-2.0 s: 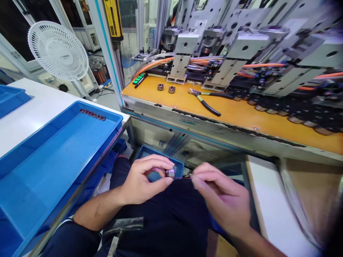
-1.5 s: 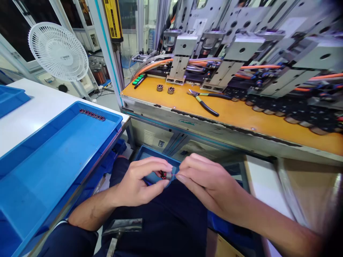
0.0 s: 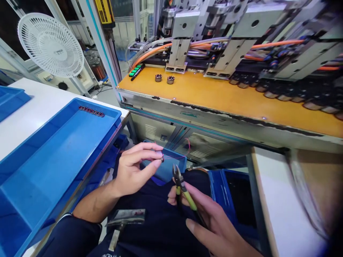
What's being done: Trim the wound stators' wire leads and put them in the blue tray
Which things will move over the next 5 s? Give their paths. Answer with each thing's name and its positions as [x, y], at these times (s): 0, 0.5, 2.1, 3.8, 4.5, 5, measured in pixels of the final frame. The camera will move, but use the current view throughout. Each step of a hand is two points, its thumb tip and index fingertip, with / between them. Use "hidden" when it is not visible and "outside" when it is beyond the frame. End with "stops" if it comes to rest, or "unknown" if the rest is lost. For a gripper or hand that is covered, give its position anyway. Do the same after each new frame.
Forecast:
green-handled wire cutters: [185, 194] [177, 188] [182, 190] [206, 86] stops
copper-wound stator: [160, 158] [158, 158] [160, 164] [87, 135] [106, 117] [104, 116]
left hand: [159, 163]/[164, 157] [157, 165]/[163, 159] [157, 173]/[151, 163] [93, 136]/[91, 133] [107, 119]/[106, 113] [107, 119]/[103, 112]
right hand: [187, 218]/[181, 184] [179, 206]/[173, 175] [187, 214]/[177, 179] [129, 150]/[129, 146] stops

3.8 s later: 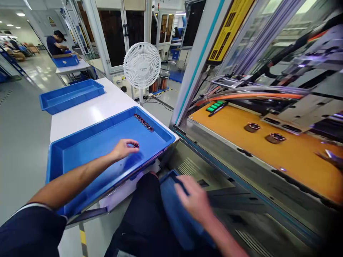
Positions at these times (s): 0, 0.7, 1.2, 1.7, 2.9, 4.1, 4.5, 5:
copper-wound stator: [136, 146] [154, 132] [154, 131] stops
copper-wound stator: [252, 128] [252, 128] [252, 128] [252, 128] [264, 221] outside outside outside
left hand: [141, 150]/[139, 145] [154, 135]/[155, 129] [155, 135]/[154, 127] [221, 135]/[227, 122] [293, 256]/[277, 201] outside outside outside
right hand: [166, 182]/[167, 176] [156, 177]/[158, 173] [157, 176]/[159, 172] unknown

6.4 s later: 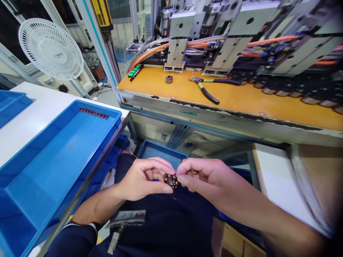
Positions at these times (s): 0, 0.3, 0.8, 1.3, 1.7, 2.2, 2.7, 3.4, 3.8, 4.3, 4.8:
copper-wound stator: [171, 181] [170, 186] [163, 187] [161, 188] [163, 186] [169, 180] [169, 174] [171, 185] [167, 171] [170, 187] [168, 176]
left hand: [172, 195]/[174, 174] [171, 203]/[172, 180] [164, 218]/[169, 180] [158, 203]/[168, 180] [160, 200]/[170, 179] [168, 200]/[174, 168] [165, 187]/[168, 169] [164, 181]/[174, 180] [162, 203]/[162, 173] [162, 180]/[176, 184] [150, 188]/[150, 170]
right hand: [174, 175]/[180, 186] [176, 178]/[182, 192] [178, 192]/[185, 203] [176, 183]/[166, 186] [176, 190]/[170, 191] [181, 178]/[176, 184] [181, 177]/[177, 180] [183, 183]/[180, 194] [178, 177]/[177, 177] [177, 185]/[179, 187] [182, 176]/[179, 179]

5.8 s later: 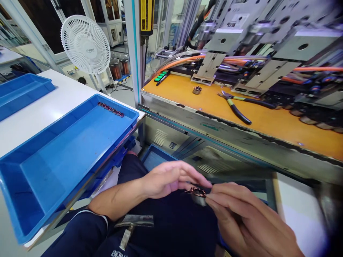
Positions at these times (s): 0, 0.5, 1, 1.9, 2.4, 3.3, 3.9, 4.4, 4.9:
green-handled wire cutters: [235, 103] [235, 103] [235, 103] [235, 103] [235, 103] [235, 103] [239, 102] [244, 119] [202, 208]
copper-wound stator: [199, 196] [199, 179] [198, 179] [207, 173] [202, 182] [199, 185] [190, 172] [185, 164] [188, 168]
left hand: [180, 173]/[193, 181] [201, 197]/[192, 177] [197, 193]/[197, 178] [191, 178]/[191, 162] [205, 194]/[213, 178] [201, 194]/[213, 188] [189, 180]/[198, 176] [184, 172]/[190, 168] [187, 177]/[195, 173]
right hand: [214, 196]/[210, 199] [214, 187]/[213, 191] [207, 185]/[208, 195] [205, 176]/[213, 171] [203, 193]/[210, 185] [230, 201]/[210, 192] [239, 103]/[249, 95] [234, 134]/[245, 122] [202, 224]/[200, 193]

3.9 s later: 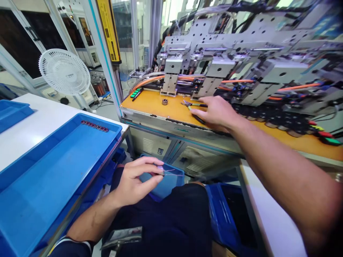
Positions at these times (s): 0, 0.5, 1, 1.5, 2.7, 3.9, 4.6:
green-handled wire cutters: [195, 109] [201, 121] [181, 202] [177, 198] [183, 203] [176, 201] [175, 199]
copper-wound stator: [160, 171] [155, 165] [158, 168] [159, 170] [158, 172] [158, 175] [157, 175]
left hand: [161, 178]/[165, 173] [156, 172]/[159, 167] [159, 176]/[163, 170] [159, 178]/[163, 172] [156, 180]/[159, 165] [154, 180]/[154, 183] [154, 181]/[151, 180]
right hand: [191, 110]/[198, 104] [195, 134]/[200, 124] [182, 217]/[175, 188] [179, 212]/[170, 185] [192, 231]/[178, 196] [185, 232]/[173, 194] [183, 224]/[170, 191]

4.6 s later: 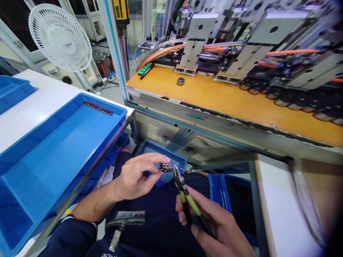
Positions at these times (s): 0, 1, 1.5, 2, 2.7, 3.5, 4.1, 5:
green-handled wire cutters: [186, 196] [225, 85] [220, 88] [217, 90] [220, 86] [220, 91] stops
copper-wound stator: [166, 167] [129, 165] [102, 122] [111, 114] [114, 113] stops
copper-wound stator: [181, 81] [181, 81] [181, 81] [181, 81] [181, 81] [174, 156] [175, 168] [173, 171]
left hand: [162, 173]/[160, 174] [128, 163]/[132, 157] [109, 121]/[108, 121] [115, 115]/[112, 112] [168, 88]/[164, 71] [176, 167]/[172, 136] [174, 179]/[170, 146] [171, 182]/[176, 166]
right hand: [192, 220]/[180, 186] [221, 89]/[232, 80] unknown

